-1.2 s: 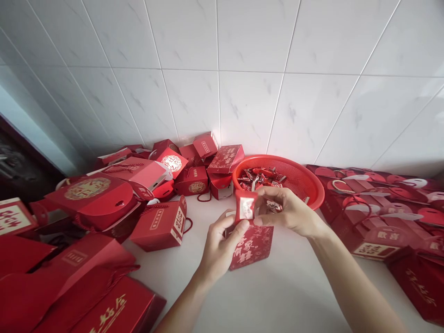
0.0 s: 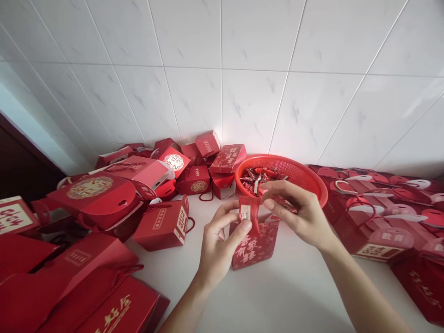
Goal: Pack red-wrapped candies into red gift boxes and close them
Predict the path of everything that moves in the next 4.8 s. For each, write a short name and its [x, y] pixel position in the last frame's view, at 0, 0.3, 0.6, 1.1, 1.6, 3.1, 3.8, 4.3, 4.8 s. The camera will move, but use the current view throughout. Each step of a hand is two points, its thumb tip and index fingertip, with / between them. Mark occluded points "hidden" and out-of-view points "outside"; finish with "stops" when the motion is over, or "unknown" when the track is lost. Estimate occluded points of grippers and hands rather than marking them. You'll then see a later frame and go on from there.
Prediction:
handful of red-wrapped candies with black-and-white label: [282, 207] [283, 207] [284, 205] [281, 207] [279, 206] [286, 215] [287, 212] [289, 208] [288, 207]
left hand: [250, 220]/[254, 215] [252, 226]/[258, 219] [243, 219]/[254, 219] [243, 221]/[231, 199] [240, 219]/[234, 200] [240, 225]/[241, 208] [237, 217]/[244, 216] [240, 217]/[247, 216] [240, 218]/[248, 216]
right hand: [265, 204]/[258, 194] [257, 207]/[257, 201] [260, 205]/[257, 192] [259, 207]/[255, 185] [255, 207]/[253, 196] [262, 217]/[253, 204] [261, 214]/[256, 217] [262, 210]/[265, 224] [261, 209]/[264, 225]

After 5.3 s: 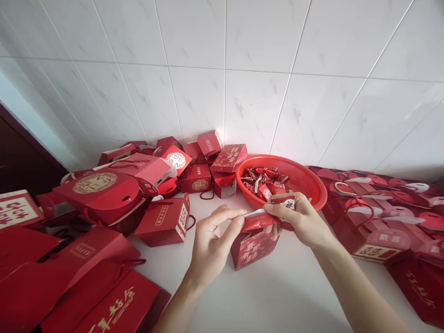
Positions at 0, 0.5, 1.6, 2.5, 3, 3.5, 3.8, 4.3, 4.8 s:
red candy packet with white label: [255, 216] [255, 216] [259, 204] [253, 220] [255, 219] [256, 219] [251, 219] [252, 226] [251, 227]
handful of red-wrapped candies with black-and-white label: [289, 204] [288, 205] [287, 222] [291, 218] [289, 216] [288, 216] [286, 215] [283, 219] [282, 219]
left hand: [242, 215]/[250, 215] [243, 216]/[250, 214] [246, 224]/[250, 218] [245, 223]/[244, 221] [243, 223]/[245, 223] [242, 223]/[243, 222] [246, 225]/[244, 215] [247, 226]/[252, 224] [249, 227]/[253, 226]
right hand: [262, 205]/[266, 225] [262, 206]/[266, 224] [255, 221]/[253, 218] [261, 234]/[263, 222] [258, 230]/[261, 220] [258, 227]/[259, 218] [257, 222]/[257, 220] [256, 228]/[258, 225] [257, 229]/[261, 225]

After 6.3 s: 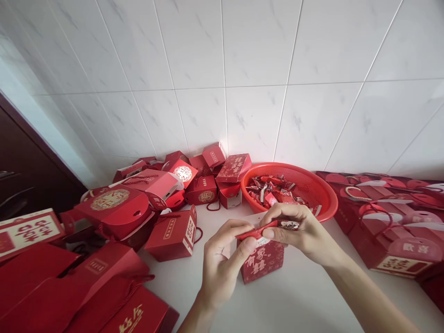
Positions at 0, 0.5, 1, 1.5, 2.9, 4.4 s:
handful of red-wrapped candies with black-and-white label: [289, 225] [288, 227] [287, 226] [290, 227] [294, 224] [302, 221]
left hand: [252, 238]/[256, 231] [253, 240]/[259, 235] [252, 240]/[259, 236] [252, 242]/[260, 237] [255, 243]/[261, 235] [245, 246]/[256, 243]
right hand: [263, 236]/[266, 233] [263, 239]/[267, 235] [263, 240]/[267, 236] [265, 242]/[267, 235] [271, 234]/[267, 238] [277, 234]/[266, 215]

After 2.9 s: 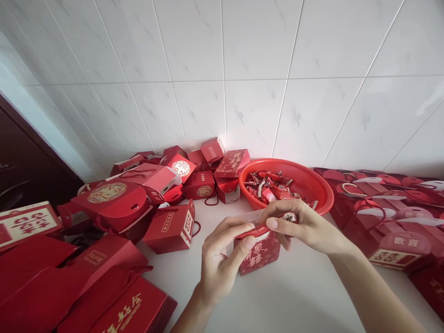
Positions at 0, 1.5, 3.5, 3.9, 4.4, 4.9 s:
red candy packet with white label: [253, 232] [255, 223] hidden hidden hidden hidden
red floral gift box with white flap: [260, 252] [260, 252] [266, 244] [262, 245] stops
left hand: [250, 236]/[257, 228] [241, 238]/[252, 236] [246, 236]/[251, 232] [240, 231]/[246, 225] [254, 231]/[257, 229] [254, 232]/[258, 233]
right hand: [266, 226]/[262, 230] [272, 227]/[262, 208] unknown

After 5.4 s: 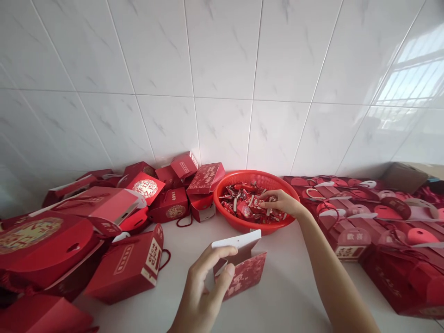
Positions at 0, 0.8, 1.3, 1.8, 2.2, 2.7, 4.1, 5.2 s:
handful of red-wrapped candies with black-and-white label: hidden [274, 195] hidden hidden hidden hidden [260, 186] [274, 190]
left hand: [229, 261]/[235, 254] [230, 258]/[236, 253] [237, 226]/[239, 222] [252, 189]/[250, 190] [253, 187]/[251, 186] [250, 190]/[249, 187] [257, 192]/[260, 190] [252, 195]/[252, 179]
right hand: [257, 204]/[259, 201] [267, 188]/[276, 198] [264, 208]/[264, 209] [270, 208]/[263, 209] [267, 200]/[263, 199] [257, 200]/[257, 199] [261, 185]/[262, 185] [271, 179]/[272, 184]

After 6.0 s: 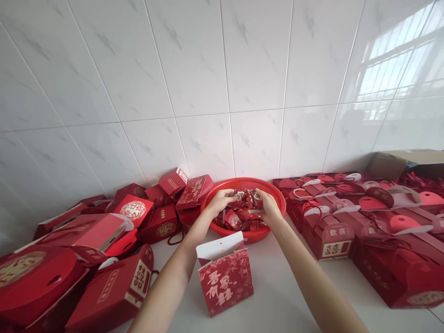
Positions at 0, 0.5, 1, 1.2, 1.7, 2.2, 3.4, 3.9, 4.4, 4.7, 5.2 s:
red floral gift box with white flap: [226, 279] [226, 279] [226, 279] [226, 279] [226, 279] [226, 279] [249, 294] [253, 259] [253, 263] stops
handful of red-wrapped candies with black-and-white label: [256, 197] [250, 196] [251, 195] [253, 195] [253, 195] [254, 195] [256, 207] [262, 226] [257, 228] [245, 234] hidden
left hand: [242, 198]/[241, 194] [233, 197]/[233, 194] [214, 197]/[219, 194] [231, 206]/[234, 203] [241, 203]/[238, 202] [236, 192]/[239, 190] [216, 252]/[224, 271] [242, 244]/[243, 254] [241, 261]/[247, 247] [238, 258]/[247, 244] [236, 256]/[250, 234]
right hand: [252, 188]/[253, 192] [246, 195]/[247, 195] [245, 195]/[248, 194] [246, 194]/[250, 194] [247, 192]/[250, 194] [250, 190]/[254, 191] [257, 214]/[252, 205] [262, 234]/[255, 226] [253, 234]/[251, 238] [247, 231]/[238, 235] [250, 220]/[239, 220]

